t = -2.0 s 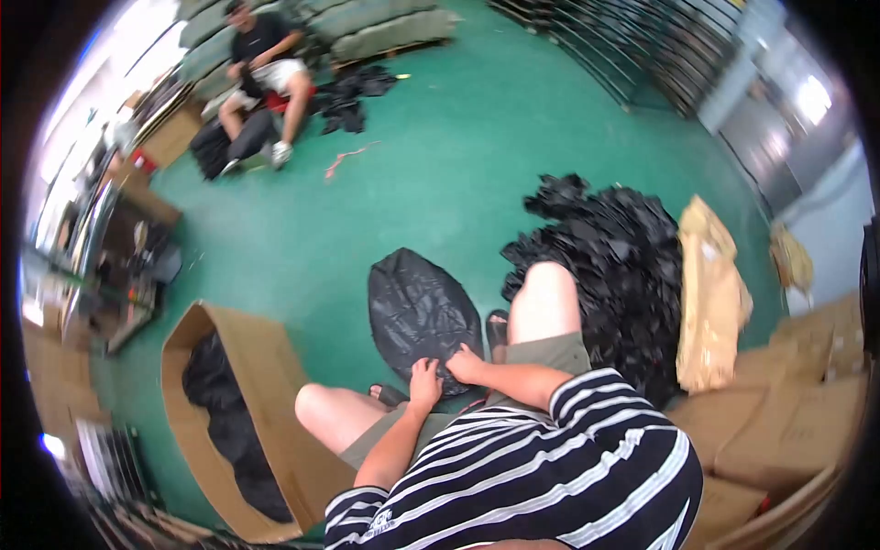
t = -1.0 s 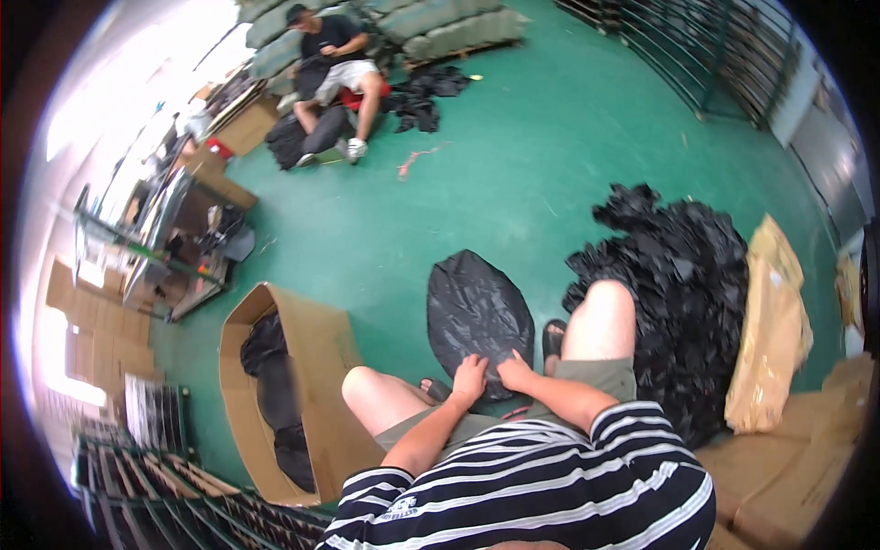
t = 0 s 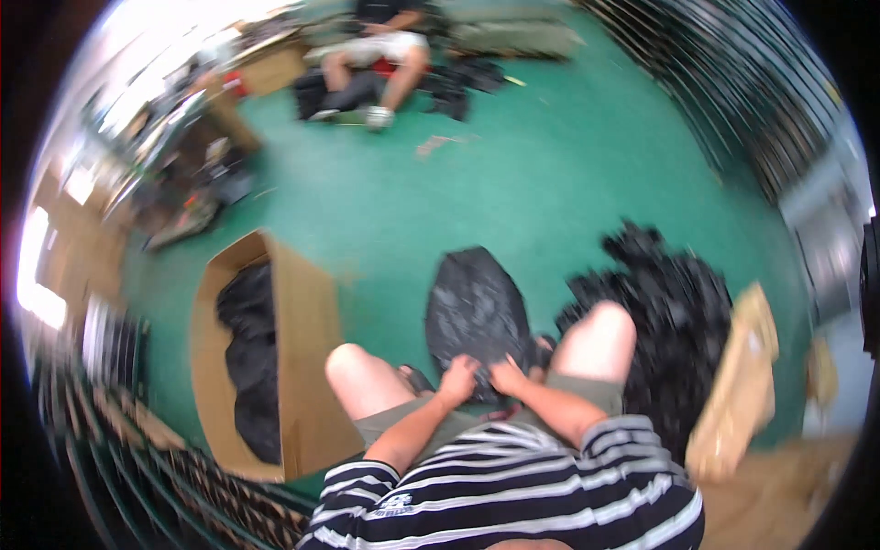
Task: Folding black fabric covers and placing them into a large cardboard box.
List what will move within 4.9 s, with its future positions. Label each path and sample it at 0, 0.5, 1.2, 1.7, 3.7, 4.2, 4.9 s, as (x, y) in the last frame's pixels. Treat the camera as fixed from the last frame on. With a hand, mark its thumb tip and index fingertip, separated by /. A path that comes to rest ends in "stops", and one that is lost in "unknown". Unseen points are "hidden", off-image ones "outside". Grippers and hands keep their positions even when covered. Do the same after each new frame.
single black fabric cover: hidden hidden (644, 347) (659, 347) (463, 378) (472, 379) (446, 360)
left hand: (472, 383)/(477, 364) (463, 387)/(467, 363) (465, 400)/(471, 371) (469, 404)/(473, 376) (471, 368)/(470, 350) (434, 360)/(440, 350) (413, 340)/(437, 330)
right hand: (491, 379)/(493, 376) (487, 370)/(480, 361) (647, 346)/(645, 348) (666, 349)/(659, 352) (506, 338)/(467, 353) (498, 362)/(467, 356) (488, 361)/(493, 304)

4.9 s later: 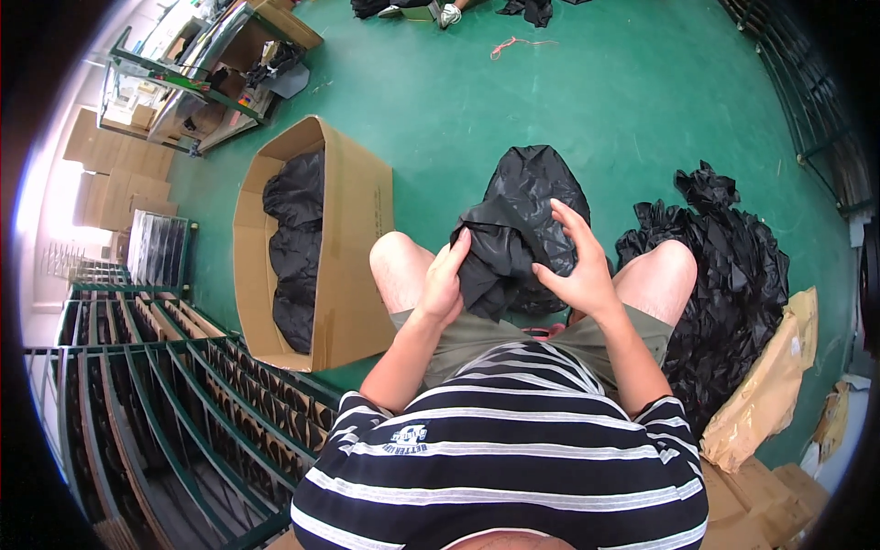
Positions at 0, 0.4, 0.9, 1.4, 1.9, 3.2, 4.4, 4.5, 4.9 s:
single black fabric cover: (495, 258) (496, 284) (522, 306) (519, 295) (523, 293) (566, 281) (565, 279) (569, 279) (543, 285)
left hand: (463, 231)/(490, 224) (459, 240)/(500, 236) (474, 278)/(487, 287) (473, 291)/(514, 285) (459, 285)/(492, 291) (521, 307)/(552, 299) (539, 330)/(555, 279) (549, 309)/(562, 282) (500, 258)/(545, 267)
right hand: (540, 268)/(556, 206) (535, 272)/(540, 226) (593, 279)/(597, 302) (560, 237)/(568, 261) (594, 211)/(595, 238) (607, 231)/(613, 269) (625, 230)/(611, 260) (620, 236)/(604, 259) (592, 242)/(595, 272)

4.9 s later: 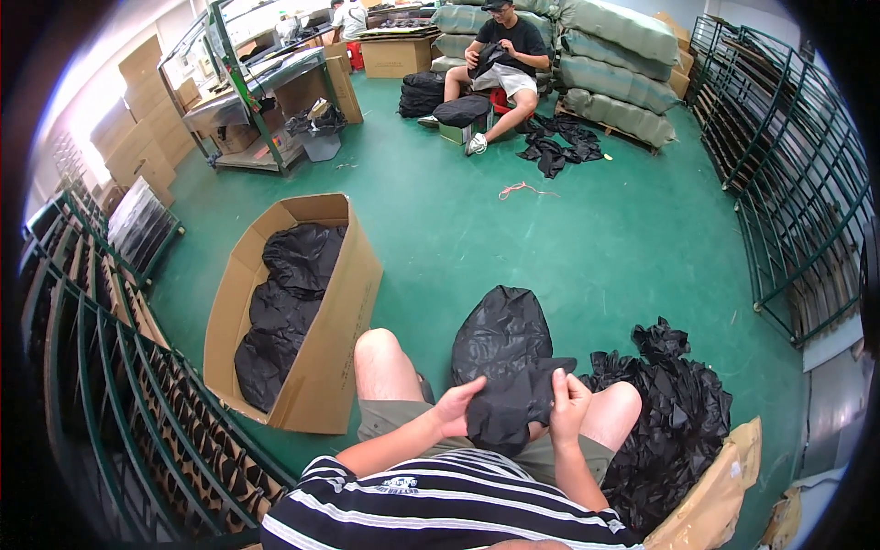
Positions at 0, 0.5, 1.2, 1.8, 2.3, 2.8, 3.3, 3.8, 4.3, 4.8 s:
single black fabric cover: (512, 403) (502, 395) (505, 439) (497, 433) (522, 424) (500, 434) (501, 360) (498, 357) (495, 364) (498, 355)
left hand: (480, 375)/(515, 389) (495, 381)/(509, 379) (522, 429)/(529, 427) (499, 416)/(506, 412) (465, 409)/(465, 415) (447, 420)/(448, 425) (475, 314)/(478, 312) (474, 295)/(477, 293) (456, 314)/(448, 318) (461, 355)/(457, 357)
right hand: (559, 373)/(557, 398) (533, 388)/(546, 409) (554, 396)/(550, 375) (538, 426)/(541, 424) (578, 398)/(578, 402) (557, 419)/(553, 423) (533, 314)/(530, 320) (537, 298)/(533, 296) (543, 323)/(547, 329) (529, 369)/(530, 378)

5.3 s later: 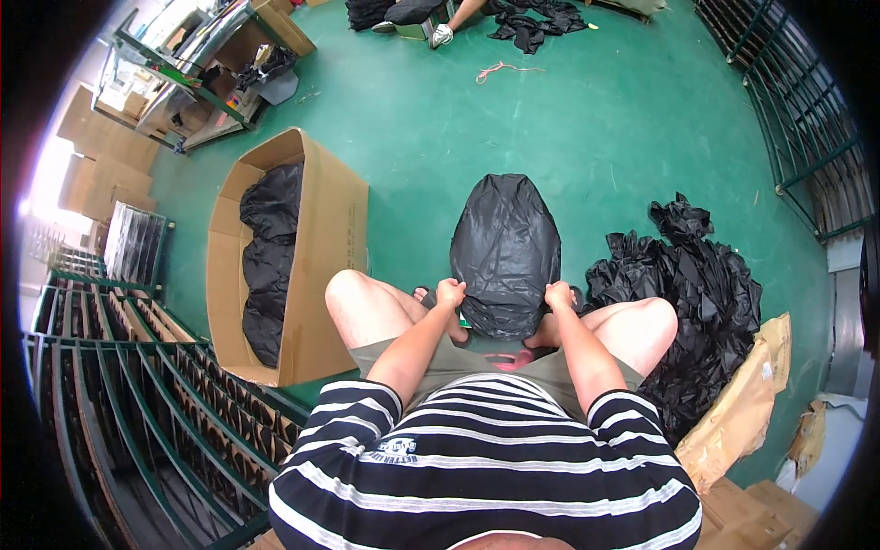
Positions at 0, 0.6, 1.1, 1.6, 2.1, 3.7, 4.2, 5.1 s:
left hand: (465, 283)/(461, 288) (482, 317)/(498, 303) (482, 305)/(489, 294) (492, 319)/(502, 306) (502, 309)/(503, 301) (486, 342)/(502, 306) (501, 324)/(507, 312) (511, 319)/(504, 315)
right hand: (545, 285)/(550, 287) (522, 313)/(517, 303) (523, 314)/(514, 301) (528, 320)/(526, 311) (525, 344)/(522, 309) (520, 311)/(520, 321) (532, 307)/(527, 311) (548, 298)/(542, 310)

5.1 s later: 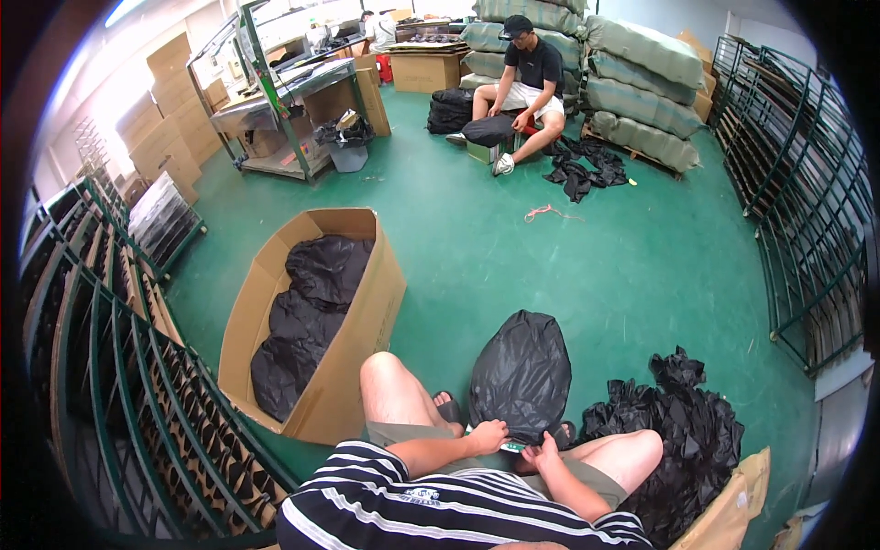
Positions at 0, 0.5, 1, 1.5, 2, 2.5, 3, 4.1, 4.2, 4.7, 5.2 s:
stack of black fabric covers: (521, 375) (521, 375) (521, 375) (521, 375) (519, 373) (532, 361) (536, 338) (412, 422) (417, 436) (414, 428) (423, 431)
left hand: (508, 442)/(501, 437) (507, 441)/(501, 437) (503, 442)/(501, 436) (504, 442)/(502, 436) (470, 418)/(469, 419) (530, 388)/(535, 375) (524, 338)/(531, 332) (340, 416)/(355, 411) (339, 424)/(355, 421) (325, 425)/(342, 412) (349, 384)/(371, 398)
right hand: (543, 430)/(534, 439) (533, 423)/(519, 433) (521, 422)/(510, 429) (518, 423)/(508, 429) (517, 423)/(517, 423) (547, 399)/(546, 400) (546, 367)/(548, 368) (529, 412)/(514, 394) (515, 418)/(506, 407) (523, 418)/(515, 405) (515, 422)/(511, 405)

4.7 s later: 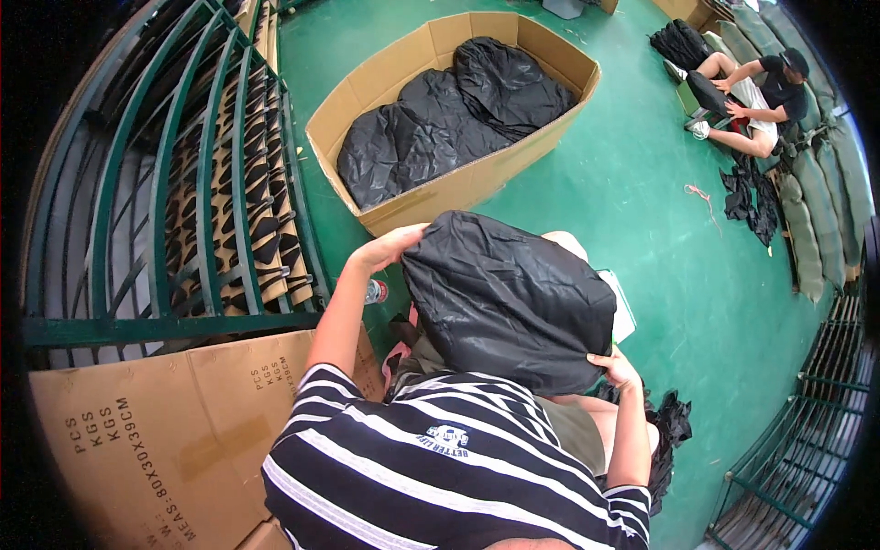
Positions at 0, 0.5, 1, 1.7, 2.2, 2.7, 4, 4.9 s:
stack of black fabric covers: (509, 300) (503, 298) (502, 301) (510, 311) (566, 303) (539, 301) (411, 99) (385, 169)
left hand: (416, 233)/(436, 227) (464, 204)/(471, 231) unknown
right hand: (588, 359)/(586, 340) (578, 356)/(583, 337) (574, 365)/(577, 347) (602, 379)/(611, 355) (690, 341)/(691, 312) (637, 300)/(636, 278) (395, 3)/(372, 4) (414, 232)/(415, 234)

